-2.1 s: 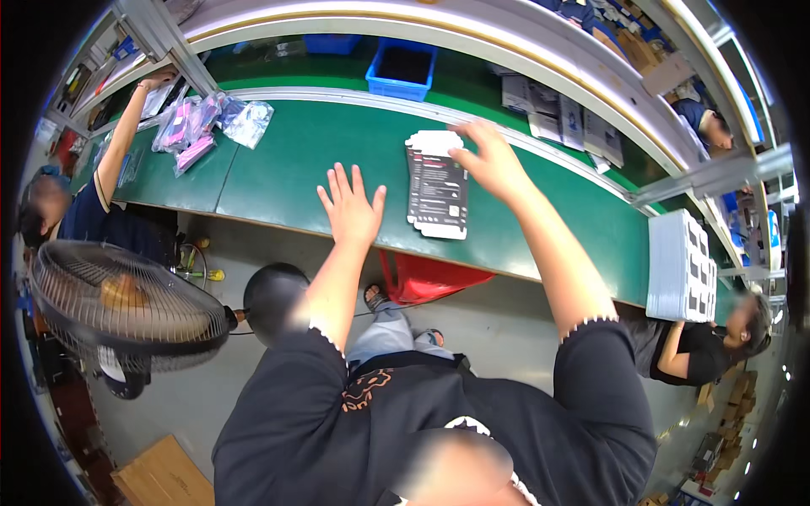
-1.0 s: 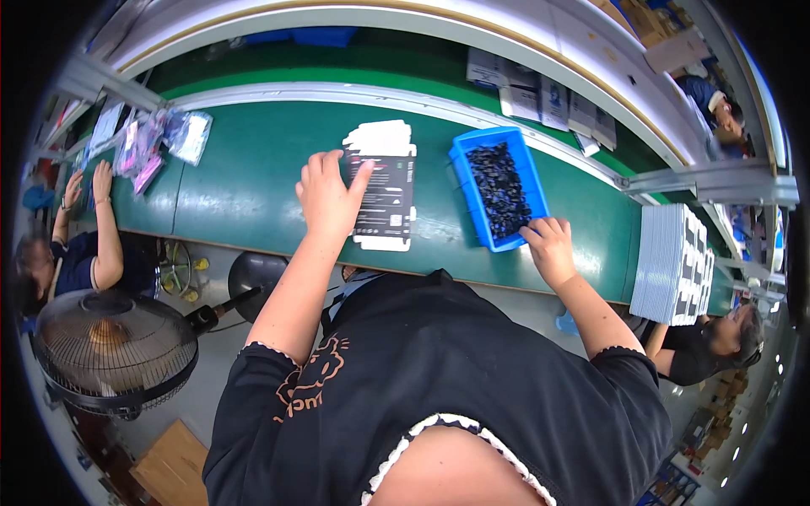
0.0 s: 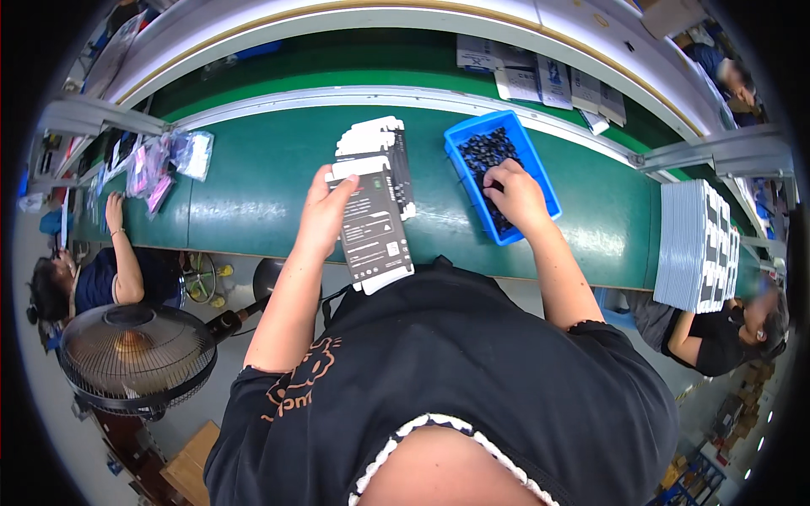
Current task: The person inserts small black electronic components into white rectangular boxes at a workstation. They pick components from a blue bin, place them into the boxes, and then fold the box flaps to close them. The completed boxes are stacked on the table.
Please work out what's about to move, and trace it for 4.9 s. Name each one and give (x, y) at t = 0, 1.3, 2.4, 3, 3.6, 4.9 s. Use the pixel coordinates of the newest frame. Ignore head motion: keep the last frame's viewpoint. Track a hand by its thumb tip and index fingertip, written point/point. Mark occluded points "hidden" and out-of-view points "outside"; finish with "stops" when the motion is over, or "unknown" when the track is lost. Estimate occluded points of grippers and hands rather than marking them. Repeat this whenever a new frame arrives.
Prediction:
left hand: (354, 175)/(355, 169) (312, 197)/(310, 192) (315, 186)/(312, 180) (311, 189)/(308, 183) (316, 187)/(310, 180) (322, 172)/(318, 161)
right hand: (489, 190)/(491, 185) (318, 192)/(314, 187) (329, 163)/(328, 156) (319, 174)/(327, 177) (326, 172)/(334, 172) (332, 164)/(339, 159)

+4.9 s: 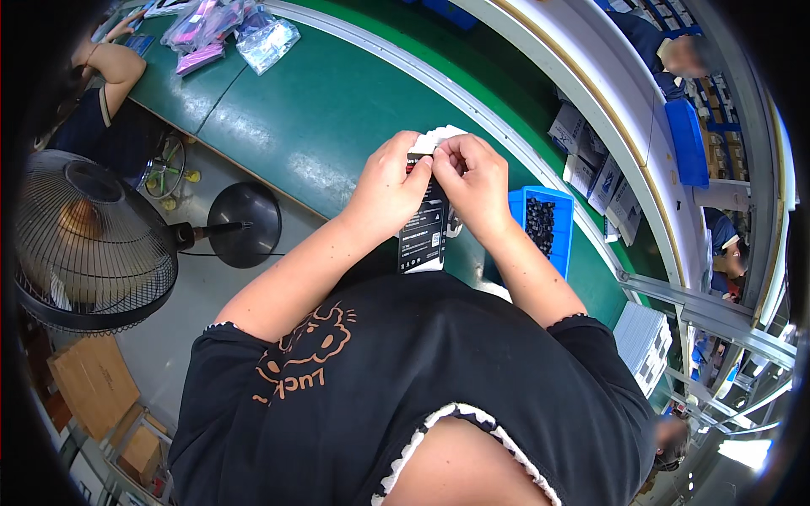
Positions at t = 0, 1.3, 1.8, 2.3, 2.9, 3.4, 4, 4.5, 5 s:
black and white printed box: (424, 218) (438, 192) (431, 176) (438, 195) (429, 224) (449, 224) (448, 220) (452, 198) (439, 213)
small black plastic hook: hidden hidden (450, 108) (440, 128) (431, 162) (476, 157) hidden hidden hidden
left hand: (427, 158)/(424, 144) (396, 111)/(406, 105) (407, 181)/(444, 185) (415, 179)/(415, 174) (401, 170)/(403, 161) (441, 156)/(452, 149) (451, 161)/(453, 125) (430, 227)/(436, 145) (416, 238)/(427, 159)
right hand: (439, 156)/(446, 157) (443, 144)/(438, 142) (460, 133)/(450, 135) (452, 155)/(438, 153) (445, 175)/(459, 166) (493, 142)/(478, 132) (473, 156)/(459, 153) (484, 153)/(473, 146) (469, 175)/(457, 163)

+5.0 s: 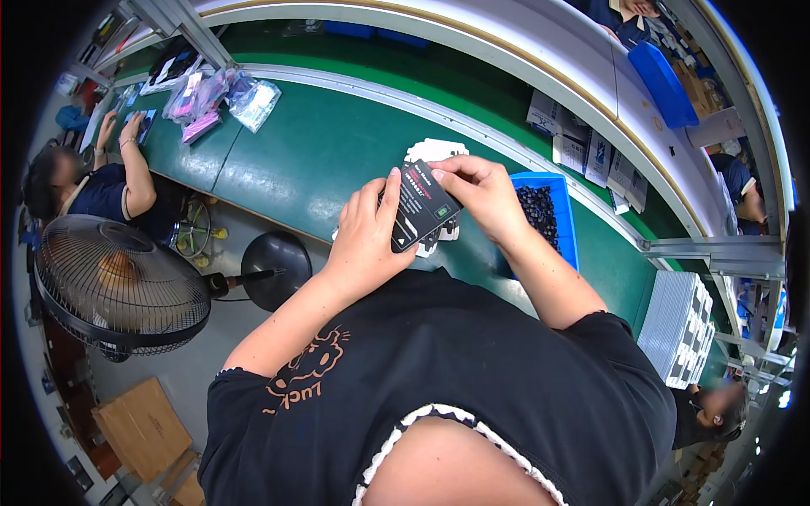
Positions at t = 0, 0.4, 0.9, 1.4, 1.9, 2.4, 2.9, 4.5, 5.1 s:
black and white printed box: (411, 213) (377, 192) (248, 171) (248, 171) (248, 171) (248, 171) (248, 171) hidden hidden
black and white printed box: hidden (420, 205) (420, 205) (412, 200) (419, 214) (432, 221) (424, 217) (420, 220) (429, 203)
small black plastic hook: hidden hidden hidden hidden hidden (484, 176) (440, 163) hidden hidden
left hand: (410, 244)/(396, 170) (385, 215)/(342, 157) (347, 158)/(314, 135) (416, 173)/(393, 159) (413, 177)/(410, 172) (431, 182)/(431, 174) (418, 176)/(418, 169) (420, 183)/(421, 170) (423, 179)/(428, 165)
right hand: (439, 175)/(429, 167) (420, 184)/(425, 147) (549, 215)/(556, 202) (524, 197)/(530, 191) (523, 195)/(528, 187) (483, 184)/(483, 169) (441, 171)/(442, 161) (436, 158)/(434, 164) (442, 158)/(442, 161)

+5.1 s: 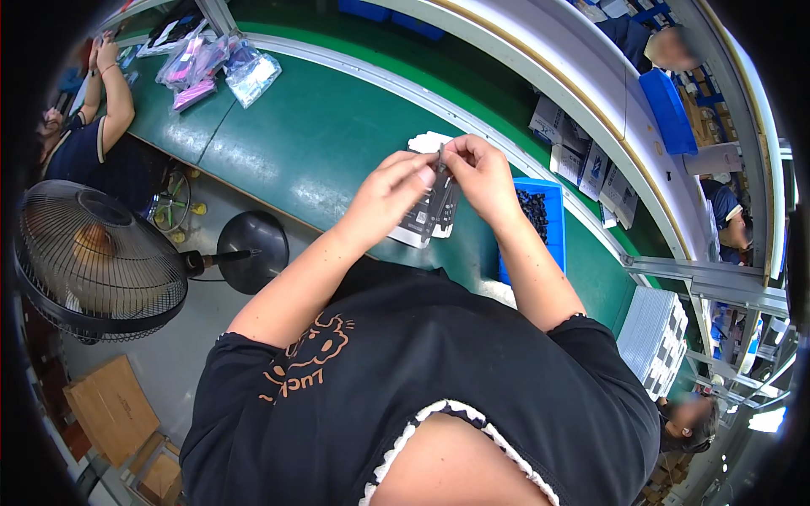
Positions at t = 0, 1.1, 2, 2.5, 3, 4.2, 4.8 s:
black and white printed box: (434, 200) (407, 211) (410, 182) (405, 216) (407, 220) (300, 145) (233, 144)
black and white printed box: (413, 221) (413, 221) (413, 221) (413, 221) (413, 221) (413, 221) (454, 188)
small black plastic hook: hidden (390, 142) (410, 125) (399, 156) (420, 152) hidden hidden
left hand: (429, 174)/(433, 160) (369, 139)/(378, 150) (402, 189)/(410, 191) (378, 172)/(379, 160) (397, 166)/(407, 153) (324, 153)/(273, 122) (423, 176)/(393, 151)
right hand: (446, 154)/(446, 157) (414, 156)/(402, 154) (422, 155)/(415, 147) (412, 181)/(418, 164) (426, 161)/(423, 132) (383, 180)/(419, 120) (520, 206)/(522, 197)

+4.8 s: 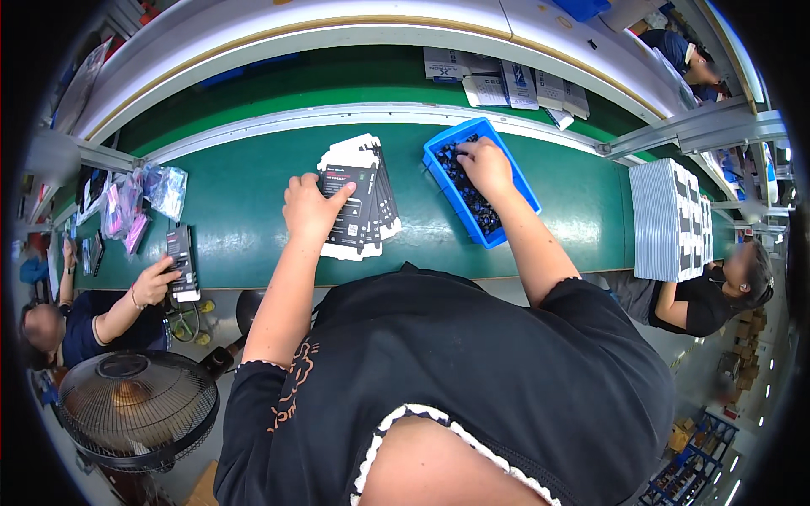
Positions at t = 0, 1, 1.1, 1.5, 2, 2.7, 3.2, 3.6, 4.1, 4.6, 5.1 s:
black and white printed box: (346, 205) (319, 249) (316, 254) (305, 259) (310, 257) (310, 259) (302, 258) (303, 258) (296, 263) (305, 256) (309, 267)
small black plastic hook: hidden (332, 177) (332, 181) (324, 186) hidden hidden hidden hidden hidden hidden (314, 198)
left hand: (351, 186)/(314, 180) (330, 203)/(322, 183) (327, 207)/(321, 188) (323, 206)/(316, 188) (330, 208)/(316, 179) (338, 210)/(321, 177) (311, 191)/(321, 171) (316, 183)/(322, 171) (316, 187)/(320, 190) (301, 190)/(303, 185) (295, 196)/(305, 188)
right hand: (461, 157)/(460, 147) (340, 182)/(331, 169) (340, 184)/(331, 174) (334, 182)/(329, 179) (334, 170)/(339, 166) (336, 172)/(341, 171) (331, 168)/(336, 171) (327, 174)/(329, 170) (327, 184)/(328, 179) (324, 180)/(322, 178) (324, 190)/(319, 185)

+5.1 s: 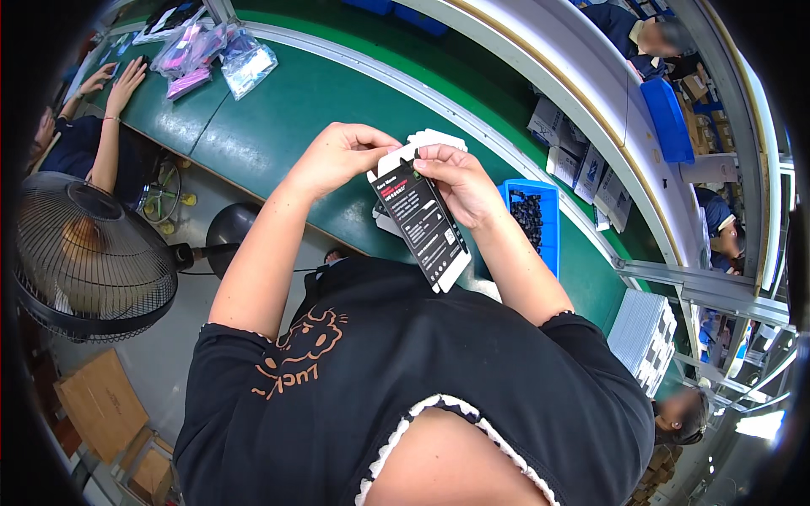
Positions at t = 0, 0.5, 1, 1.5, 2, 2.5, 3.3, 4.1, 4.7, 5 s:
black and white printed box: (419, 220) (424, 225) (415, 204) (425, 175) (418, 171) (402, 196) (399, 209) (396, 171) (236, 133) (231, 144)
small black plastic hook: (404, 162) (406, 167) (405, 143) (429, 110) (414, 111) (397, 136) hidden hidden hidden hidden
left hand: (390, 150)/(400, 148) (390, 164)/(397, 165) (379, 147)/(391, 143) (370, 175)/(445, 190) (399, 187)/(404, 181) (375, 157)/(376, 139) (401, 159)/(416, 144) (397, 206)/(377, 132) (257, 134)/(218, 118) (392, 148)/(362, 130)
right hand: (420, 162)/(413, 154) (423, 166)/(419, 157) (426, 146)/(420, 141) (449, 122)/(439, 118) (428, 141)/(422, 129) (405, 170)/(425, 140) (427, 147)/(410, 139) (427, 144)/(414, 136) (523, 156)/(526, 142) (541, 213)/(541, 207)

